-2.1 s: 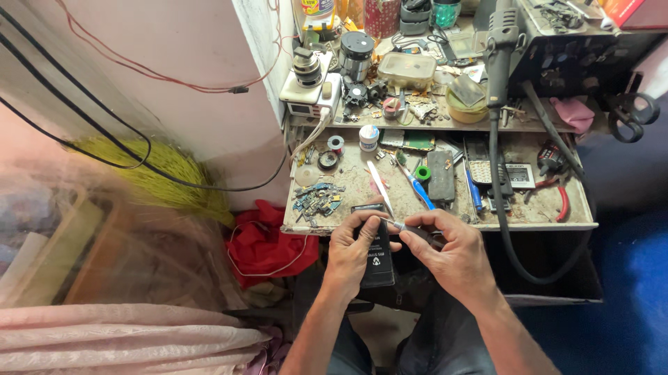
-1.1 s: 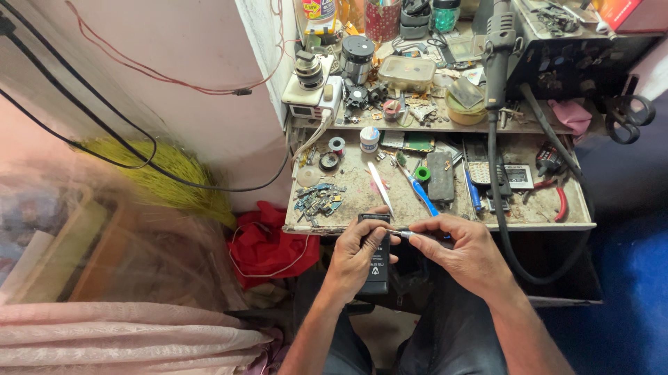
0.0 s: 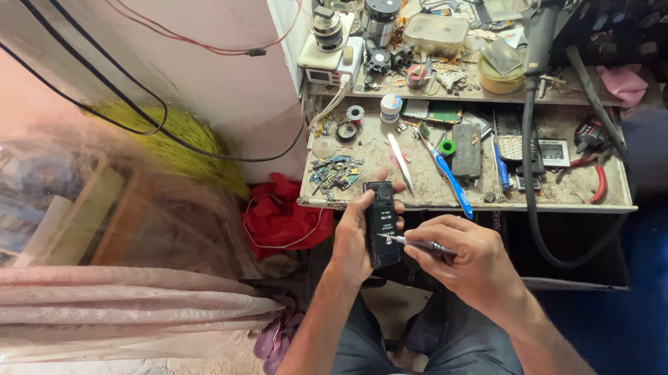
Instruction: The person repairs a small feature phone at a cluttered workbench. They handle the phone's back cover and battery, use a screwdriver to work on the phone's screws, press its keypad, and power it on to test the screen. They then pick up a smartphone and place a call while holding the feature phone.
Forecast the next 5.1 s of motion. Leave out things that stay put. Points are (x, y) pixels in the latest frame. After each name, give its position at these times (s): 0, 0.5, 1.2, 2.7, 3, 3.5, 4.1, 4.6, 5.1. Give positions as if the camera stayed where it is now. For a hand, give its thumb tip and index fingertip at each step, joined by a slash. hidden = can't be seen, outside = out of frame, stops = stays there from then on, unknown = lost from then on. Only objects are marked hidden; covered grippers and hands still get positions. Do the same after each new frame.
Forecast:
black feature phone: (382, 224) (382, 226) (383, 229) (384, 225) (384, 225) (384, 225) (383, 224) (366, 226) (368, 227)
small silver screwdriver: (417, 244) (413, 245) (412, 248) (410, 248) (412, 246) (410, 246) (412, 244) (421, 176) (418, 175)
left hand: (367, 193)/(385, 171) (375, 197)/(386, 170) (387, 205)/(388, 172) (385, 202)/(385, 167) (383, 201)/(385, 167) (383, 201)/(384, 168) (390, 203)/(383, 166) (371, 215)/(365, 173) (374, 228)/(360, 167)
right hand: (410, 252)/(409, 236) (407, 254)/(404, 237) (399, 257)/(405, 245) (400, 251)/(403, 240) (401, 249)/(402, 238) (401, 249)/(401, 229) (400, 248)/(400, 221) (423, 175)/(423, 162) (393, 244)/(392, 225)

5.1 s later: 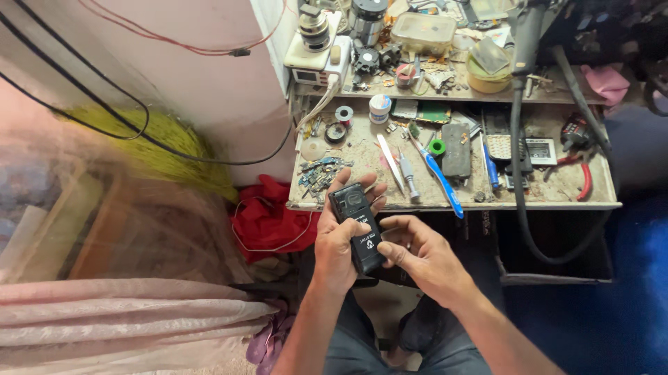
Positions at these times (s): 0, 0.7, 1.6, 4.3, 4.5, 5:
black feature phone: (358, 228) (384, 225) (363, 194) (366, 183) stops
left hand: (364, 229)/(349, 168) (375, 224)/(363, 190) (353, 193)/(357, 177) (358, 179)/(362, 171) stops
right hand: (384, 245)/(382, 225) (387, 258)/(383, 235) (428, 217)/(427, 200) outside/(557, 361) (462, 277)/(468, 288) (441, 267)/(447, 265)

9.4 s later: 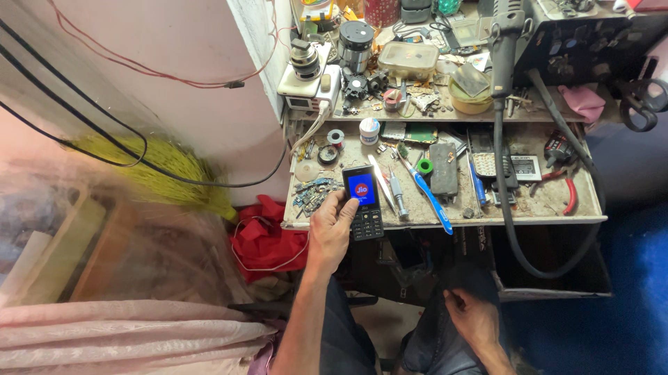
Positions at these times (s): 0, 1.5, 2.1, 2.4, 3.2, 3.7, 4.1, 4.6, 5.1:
right hand: (439, 286)/(444, 286) (437, 284)/(443, 285) (435, 285)/(443, 285) (435, 285)/(443, 282) (435, 284)/(441, 285) (435, 283)/(442, 282) (436, 284)/(442, 282) (433, 277)/(441, 278) (377, 247)/(409, 213)

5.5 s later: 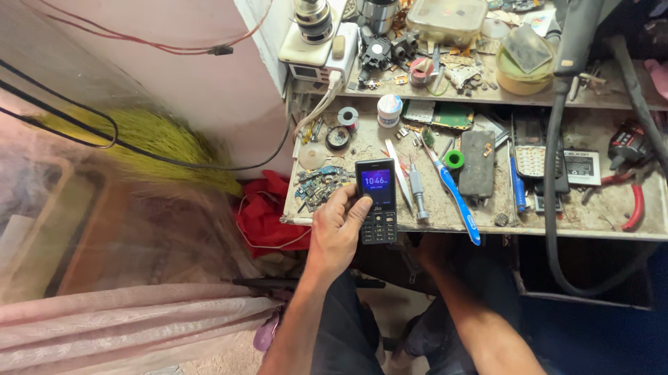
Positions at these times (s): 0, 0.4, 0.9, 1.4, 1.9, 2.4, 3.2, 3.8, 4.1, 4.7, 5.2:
black feature phone: (377, 202) (376, 202) (375, 200) (379, 186) (380, 179) (380, 178) (368, 238) (386, 251) (381, 251) (394, 258) (401, 270)
smartphone in clear case: hidden hidden hidden (454, 302) (464, 296) (455, 290) (436, 296) (436, 313) (435, 311) (437, 317) (441, 325)
left hand: (369, 198)/(369, 190) (368, 199)/(369, 189) (367, 196)/(369, 187) (372, 182)/(372, 173) (372, 174)/(375, 169) (374, 171)/(376, 166) (351, 231)/(369, 220) (371, 243)/(384, 235) (368, 244)/(382, 234) (381, 250)/(396, 241) (388, 261)/(404, 252)
right hand: (389, 233)/(423, 192) (390, 237)/(417, 192) (388, 217)/(413, 186) (480, 283)/(433, 269) (500, 291)/(447, 273) (474, 337)/(451, 278) (457, 342)/(434, 282) (433, 368)/(439, 291) (445, 346)/(438, 289) (446, 302)/(429, 298) (444, 297)/(425, 309)

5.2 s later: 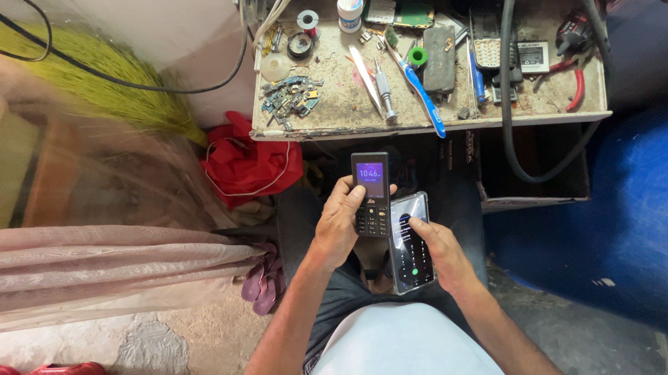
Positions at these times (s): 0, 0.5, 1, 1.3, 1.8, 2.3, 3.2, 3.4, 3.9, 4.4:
black feature phone: (371, 195) (369, 195) (363, 196) (363, 203) (358, 199) (344, 202) (348, 202) (348, 201) (351, 201) (361, 190)
smartphone in clear case: (411, 243) (410, 243) (414, 249) (410, 264) (438, 234) (462, 198) (544, 141) (546, 99) (533, 61) (529, 54)
left hand: (358, 187)/(372, 178) (357, 186)/(371, 178) (351, 187)/(365, 180) (349, 193)/(366, 188) (345, 192)/(358, 187) (326, 199)/(342, 188) (328, 209)/(343, 185) (328, 208)/(343, 185) (334, 209)/(345, 185) (352, 219)/(354, 175)
right hand: (412, 216)/(396, 231) (421, 213)/(397, 222) (438, 244)/(409, 225) (440, 286)/(409, 244) (460, 268)/(435, 221) (478, 251)/(458, 194) (612, 132)/(554, 124) (618, 69)/(559, 74) outside/(556, 33) (568, 18)/(566, 41)

